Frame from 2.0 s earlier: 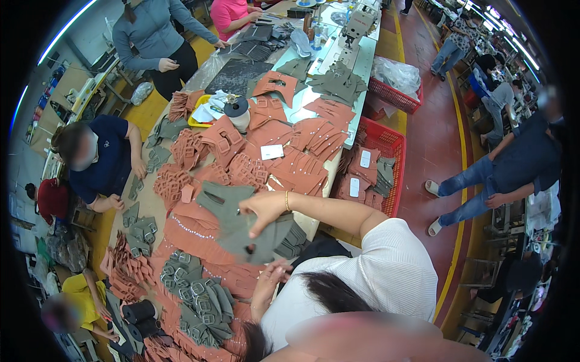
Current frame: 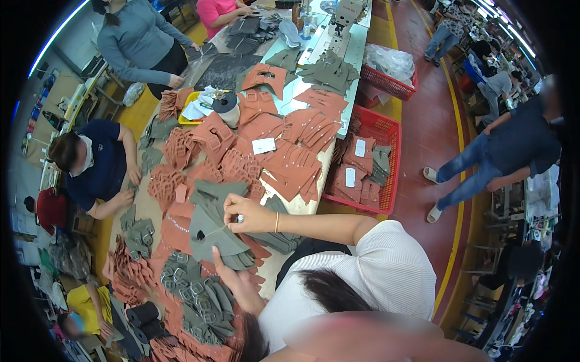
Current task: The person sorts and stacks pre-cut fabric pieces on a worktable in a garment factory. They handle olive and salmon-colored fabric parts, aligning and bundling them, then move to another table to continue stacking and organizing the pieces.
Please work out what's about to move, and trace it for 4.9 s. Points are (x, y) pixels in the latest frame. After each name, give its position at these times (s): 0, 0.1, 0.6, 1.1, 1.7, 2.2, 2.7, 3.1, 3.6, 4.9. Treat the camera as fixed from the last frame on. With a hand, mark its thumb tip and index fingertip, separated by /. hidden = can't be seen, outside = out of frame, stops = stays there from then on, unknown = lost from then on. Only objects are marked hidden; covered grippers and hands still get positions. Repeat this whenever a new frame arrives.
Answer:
stack of olive fabric pieces: (217, 235) (218, 236) (255, 249) (232, 264) (218, 247) (208, 244) (221, 241) (224, 233) (222, 232) (212, 194)
left hand: (217, 248)/(220, 240) (213, 248)/(218, 238) (237, 274)/(244, 252) (233, 275)/(228, 265) (233, 248)/(227, 246) (226, 245)/(223, 242) (225, 251)/(219, 246) (213, 262)/(212, 251) (218, 266)/(219, 252) (205, 199)/(202, 199)
right hand: (233, 226)/(232, 224) (232, 225)/(232, 224) (222, 181)/(227, 182) (250, 172)/(254, 169) (239, 261)/(229, 232) (235, 256)/(220, 224) (233, 230)/(224, 219) (239, 196)/(232, 190) (223, 208)/(211, 190) (211, 187)/(215, 173)

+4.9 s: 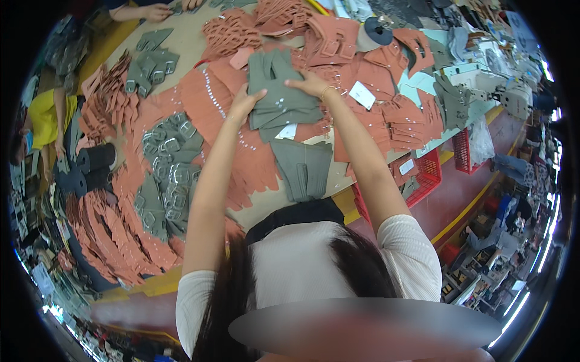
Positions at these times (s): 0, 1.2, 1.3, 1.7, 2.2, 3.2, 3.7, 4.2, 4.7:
stack of olive fabric pieces: (304, 168) (302, 165) (303, 165) (304, 166) (299, 172) (241, 184) (267, 200) (284, 191) (254, 122)
left hand: (267, 87)/(259, 82) (290, 194)/(289, 190) (286, 193)/(286, 189) (278, 193)/(279, 193) (269, 190)/(276, 196) (219, 215)/(230, 193) (259, 232)/(256, 194) (275, 220)/(270, 190) (242, 140)/(242, 128)
right hand: (284, 82)/(295, 69) (300, 161)/(306, 139) (302, 165)/(305, 142) (311, 170)/(304, 140) (310, 178)/(303, 156) (320, 132)/(318, 136) (253, 36)/(252, 47) (391, 3)/outside (327, 152)/(332, 150)

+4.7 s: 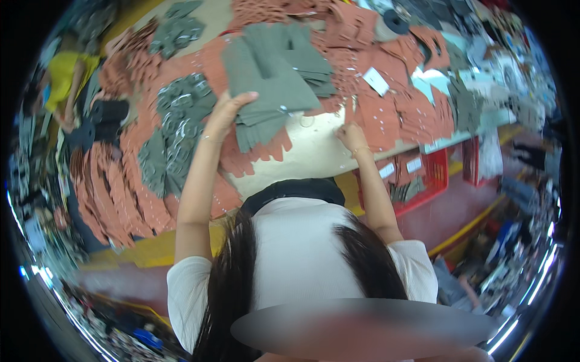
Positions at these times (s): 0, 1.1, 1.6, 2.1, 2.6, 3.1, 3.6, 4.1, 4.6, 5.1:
stack of olive fabric pieces: (267, 83) (294, 40) (302, 36) (296, 36) stops
left hand: (254, 95)/(256, 88) (287, 33)/(287, 40) (293, 32)/(275, 24) (269, 64)/(251, 48) (232, 168)/(218, 155) (195, 184)/(188, 176) (219, 177)/(217, 169) (227, 179)/(226, 172) (237, 178)/(236, 171) (269, 180)/(271, 165)
right hand: (336, 132)/(341, 131) (344, 101)/(348, 92) (338, 79)/(341, 70) unknown

